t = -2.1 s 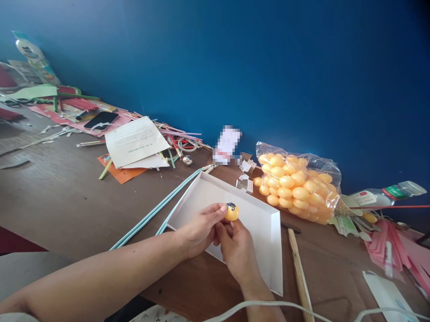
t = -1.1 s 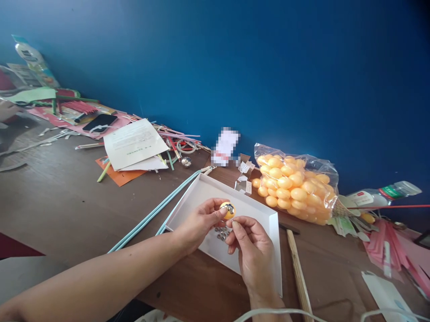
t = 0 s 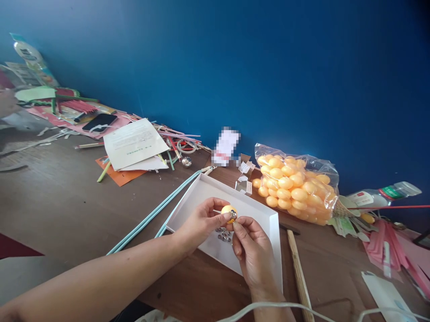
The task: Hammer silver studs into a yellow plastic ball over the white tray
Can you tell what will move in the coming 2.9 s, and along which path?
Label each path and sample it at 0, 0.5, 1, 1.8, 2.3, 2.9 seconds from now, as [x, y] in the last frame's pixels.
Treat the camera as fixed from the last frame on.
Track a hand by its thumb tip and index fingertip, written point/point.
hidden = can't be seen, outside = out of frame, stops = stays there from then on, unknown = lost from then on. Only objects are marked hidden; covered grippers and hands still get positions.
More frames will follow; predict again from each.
right hand: [237, 223]/[236, 223] [237, 222]/[236, 224] [236, 222]/[238, 223] [236, 221]/[238, 219] [242, 218]/[236, 213] [236, 219]/[230, 215]

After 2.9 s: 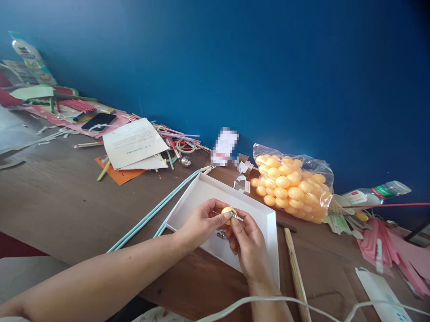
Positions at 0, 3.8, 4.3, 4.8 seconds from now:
yellow plastic ball with studs: [228, 216] [222, 206] stops
wooden stick: [297, 276] hidden hidden [294, 264]
left hand: [234, 211]/[230, 211] [225, 199]/[224, 201] stops

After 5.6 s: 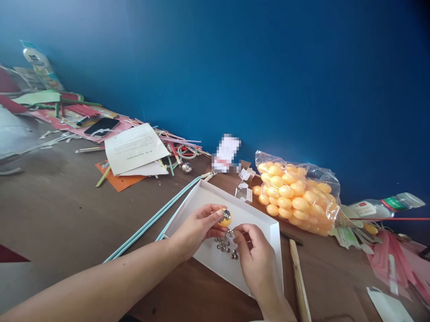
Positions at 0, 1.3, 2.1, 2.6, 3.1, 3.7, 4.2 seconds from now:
left hand: [226, 211]/[227, 211] [233, 218]/[231, 216] [234, 218]/[230, 215] stops

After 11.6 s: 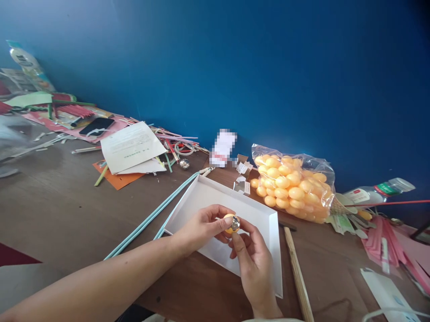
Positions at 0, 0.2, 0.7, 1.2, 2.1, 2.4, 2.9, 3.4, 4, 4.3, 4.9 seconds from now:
yellow plastic ball with studs: [231, 224] [232, 225] [233, 227] [226, 216] [223, 210] [224, 212] [223, 211] [223, 212] [224, 213] [225, 214] [226, 218]
small silver stud: hidden hidden hidden hidden hidden hidden [229, 224] [236, 223] [241, 224] [234, 225] [230, 224]
left hand: [235, 217]/[235, 219] [235, 219]/[236, 219] [238, 224]/[237, 224] [233, 211]/[230, 211] [226, 203]/[225, 206] [226, 205]/[226, 208] [226, 205]/[225, 207] [228, 205]/[226, 208] [228, 205]/[227, 209] [230, 207]/[228, 210] [233, 210]/[229, 212]
right hand: [236, 232]/[237, 221] [238, 233]/[236, 222] [237, 233]/[236, 226] [242, 227]/[240, 221] [232, 230]/[229, 231] [228, 238]/[224, 240] [232, 224]/[232, 228] [240, 223]/[239, 224] [245, 222]/[244, 227] [238, 225]/[236, 225] [232, 226]/[231, 227]

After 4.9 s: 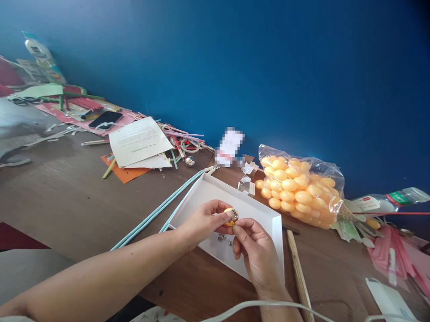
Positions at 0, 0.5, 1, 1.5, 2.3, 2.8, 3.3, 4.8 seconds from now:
right hand: [236, 227]/[235, 227] [237, 225]/[236, 227] [236, 225]/[236, 229] [234, 223]/[234, 229] [236, 223]/[238, 229] [235, 224]/[238, 222] [236, 224]/[240, 227] [247, 224]/[246, 224]

